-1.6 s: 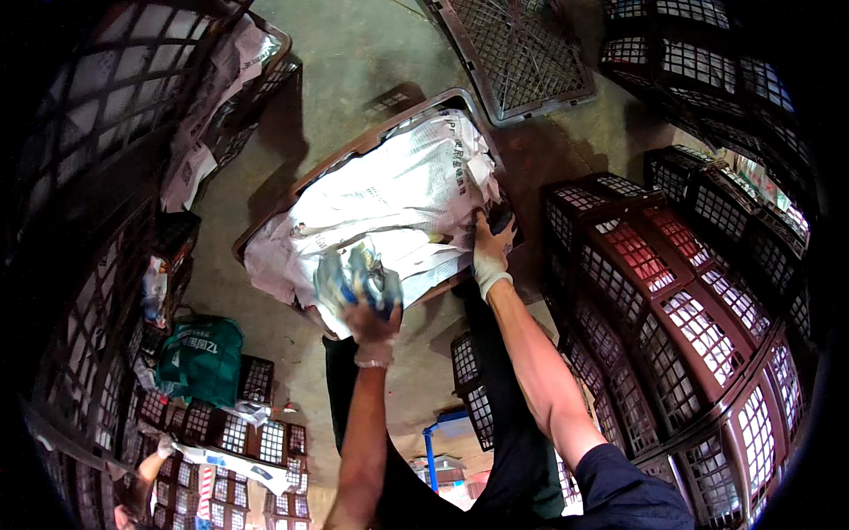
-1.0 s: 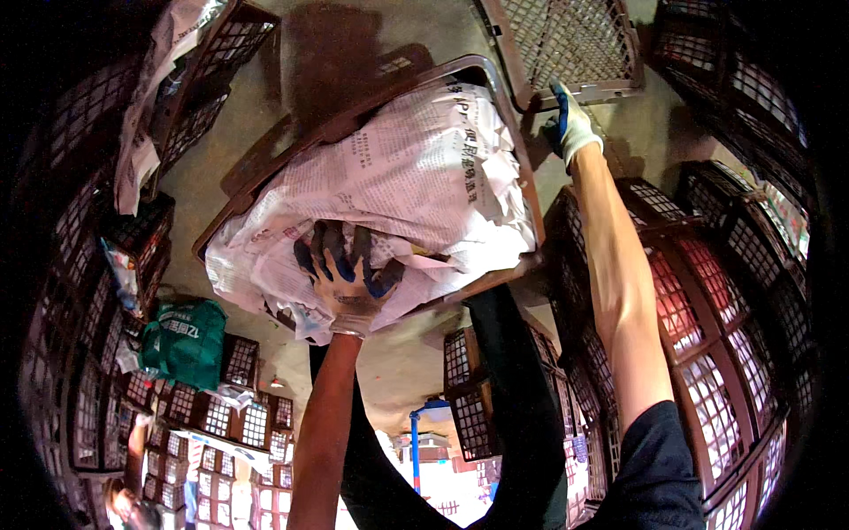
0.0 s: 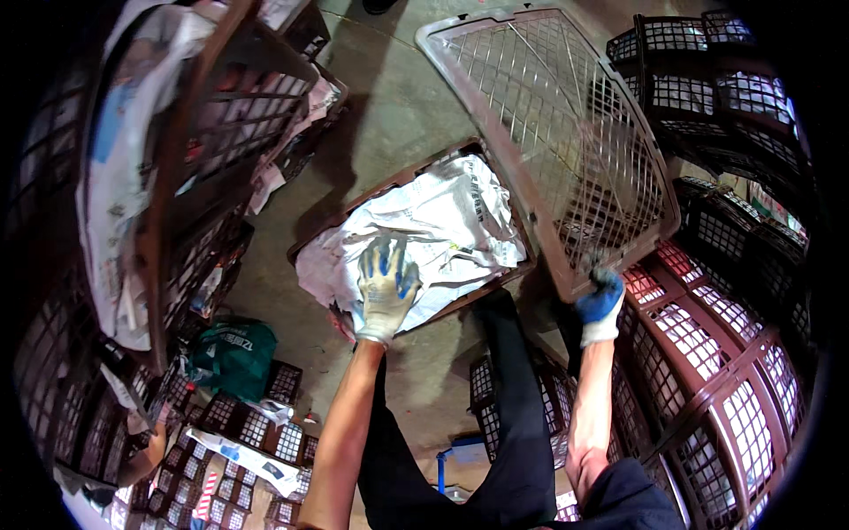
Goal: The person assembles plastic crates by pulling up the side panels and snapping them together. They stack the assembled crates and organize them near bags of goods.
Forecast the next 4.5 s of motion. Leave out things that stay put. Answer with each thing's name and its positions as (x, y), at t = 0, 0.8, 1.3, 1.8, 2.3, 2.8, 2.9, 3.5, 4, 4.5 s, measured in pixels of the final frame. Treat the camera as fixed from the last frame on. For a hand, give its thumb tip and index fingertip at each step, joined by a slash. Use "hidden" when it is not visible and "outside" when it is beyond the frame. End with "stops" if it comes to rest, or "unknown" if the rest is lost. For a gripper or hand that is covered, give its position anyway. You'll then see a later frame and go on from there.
brown plastic crate lined with newspaper: (414, 241) (414, 241) (414, 241) (414, 241) (414, 241) (414, 241) (414, 241) (406, 273) stops
brown lattice crate lid: (557, 146) (427, 265) (416, 262) (443, 244) (457, 233) (454, 233) (443, 233) (408, 262) (398, 265) (388, 270)
left hand: (413, 274)/(396, 241) (337, 323)/(333, 312) (335, 324)/(305, 324) (479, 163)/(457, 129) (490, 148)/(468, 138) (485, 143)/(467, 124) (475, 143)/(458, 121) (378, 201)/(368, 177) (382, 192)/(370, 172) (330, 242)/(320, 212)
right hand: (603, 273)/(603, 270) (556, 251)/(561, 236) (507, 234)/(524, 214) (514, 230)/(524, 215) (507, 233)/(520, 212) (522, 163)/(521, 161) (538, 185)/(542, 175) (425, 176)/(424, 148) (409, 165)/(415, 163) (357, 214)/(359, 186)

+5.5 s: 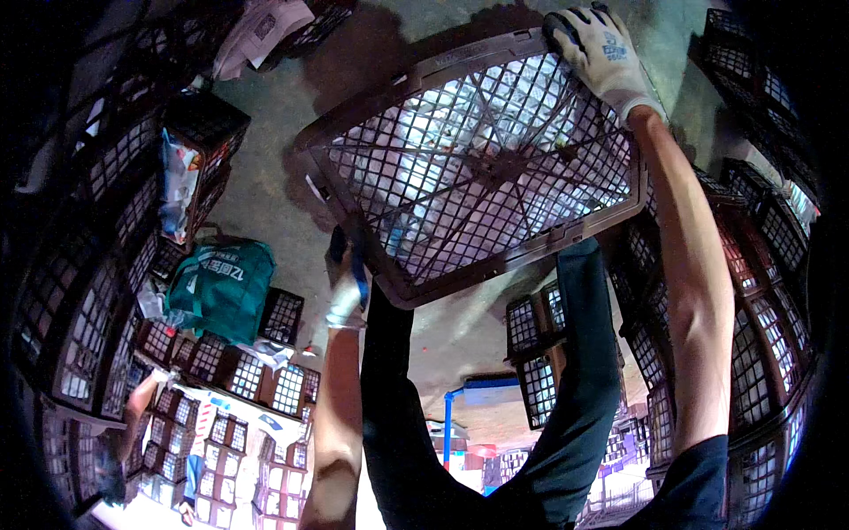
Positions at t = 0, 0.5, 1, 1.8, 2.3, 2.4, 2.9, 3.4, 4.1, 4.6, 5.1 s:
brown plastic crate lined with newspaper: (488, 172) (490, 185) (487, 199) (493, 194) (497, 193) (496, 190) (491, 189) (483, 195) (504, 186) (498, 194) (508, 191)
brown lattice crate lid: (495, 166) (501, 187) (499, 205) (502, 199) (504, 199) (504, 196) (500, 196) (494, 201) (509, 192) (505, 194) (513, 191)
left hand: (358, 232)/(341, 214) (388, 107)/(367, 71) (459, 100)/(435, 44) (462, 80)/(433, 48) (446, 52)/(426, 53) (449, 44)/(430, 51) (398, 58)/(388, 68) (363, 77)/(346, 85) (419, 217)/(405, 198) (489, 131)/(458, 78) (504, 117)/(480, 85)
right hand: (558, 86)/(540, 76) (612, 199)/(621, 192) (584, 45)/(602, 40) (612, 82)/(641, 84) (469, 18)/(467, 2) (465, 17)/(465, 4) (464, 15)/(474, 11) (382, 55)/(403, 54) (572, 40)/(584, 37) (635, 161)/(651, 147) (565, 91)/(553, 47)

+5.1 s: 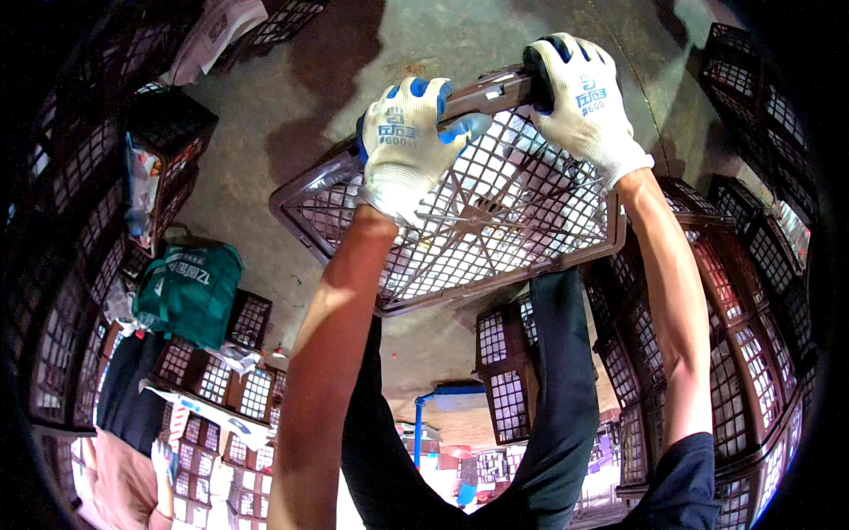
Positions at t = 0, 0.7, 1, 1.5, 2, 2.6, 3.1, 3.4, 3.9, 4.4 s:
left hand: (472, 126)/(446, 89) (464, 106)/(443, 89) (449, 78)/(433, 89) (439, 72)/(425, 91) (355, 182)/(337, 139) (334, 122)/(321, 128) (338, 126)/(323, 115) (436, 78)/(420, 89) (437, 73)/(420, 92) (507, 86)/(497, 67)
right hand: (544, 98)/(533, 48) (507, 87)/(500, 53) (473, 53)/(490, 48) (462, 68)/(480, 65) (434, 120)/(428, 72) (345, 125)/(374, 110) (346, 112)/(363, 95) (538, 60)/(547, 68) (486, 81)/(492, 85) (639, 228)/(629, 217)

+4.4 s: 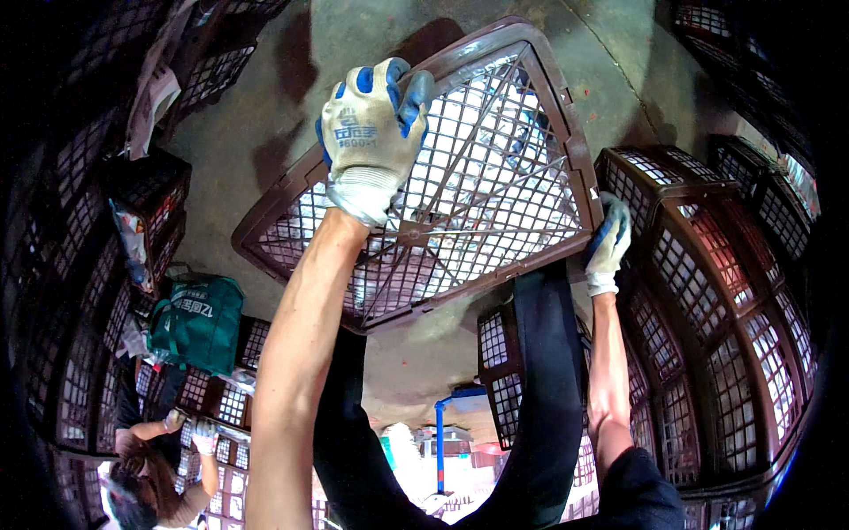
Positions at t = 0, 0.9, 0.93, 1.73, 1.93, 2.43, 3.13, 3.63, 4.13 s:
brown plastic crate lined with newspaper: (424, 205) (416, 212) (412, 213) (414, 212) (408, 218) (418, 204) (326, 482) (297, 494) (415, 514)
brown lattice crate lid: (422, 215) (414, 222) (412, 222) (414, 222) (410, 223) (425, 207) (340, 487) (304, 497) (420, 517)
left hand: (420, 87)/(403, 69) (355, 86)/(348, 106) (349, 91)/(342, 109) (355, 94)/(347, 113) (320, 132)/(313, 119) (310, 286)/(313, 271) (205, 468)/(211, 450) (156, 497)/(139, 454) (306, 512)/(294, 496)
right hand: (623, 209)/(612, 199) (584, 165)/(602, 144) (561, 149)/(579, 122) (361, 70)/(377, 65) (349, 61)/(366, 44) (554, 114)/(562, 106) (559, 454)/(559, 435) (467, 475)/(475, 452) (518, 514)/(518, 507)

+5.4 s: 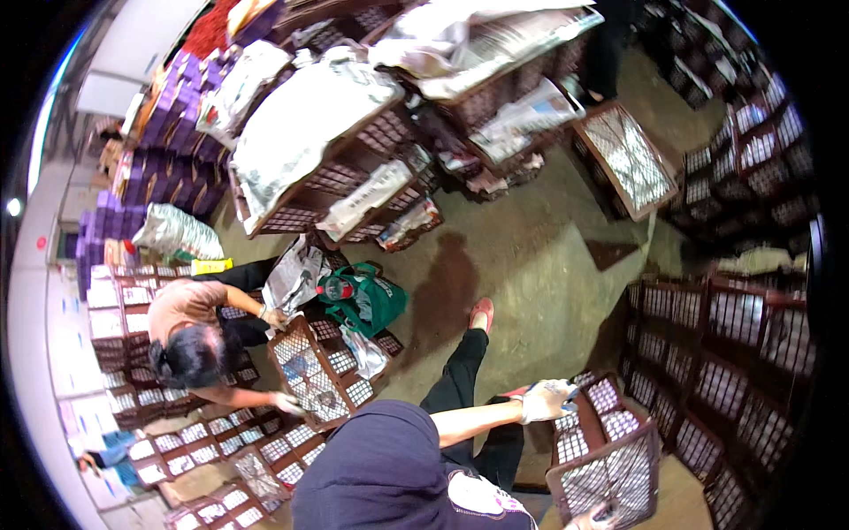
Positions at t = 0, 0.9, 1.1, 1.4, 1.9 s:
left hand: (569, 410)/(569, 395) (410, 330)/(405, 331) (407, 315)/(402, 315) (378, 259)/(371, 256) (385, 232)/(373, 228)
right hand: (607, 502)/(616, 504) (482, 73)/(471, 55) outside outside outside

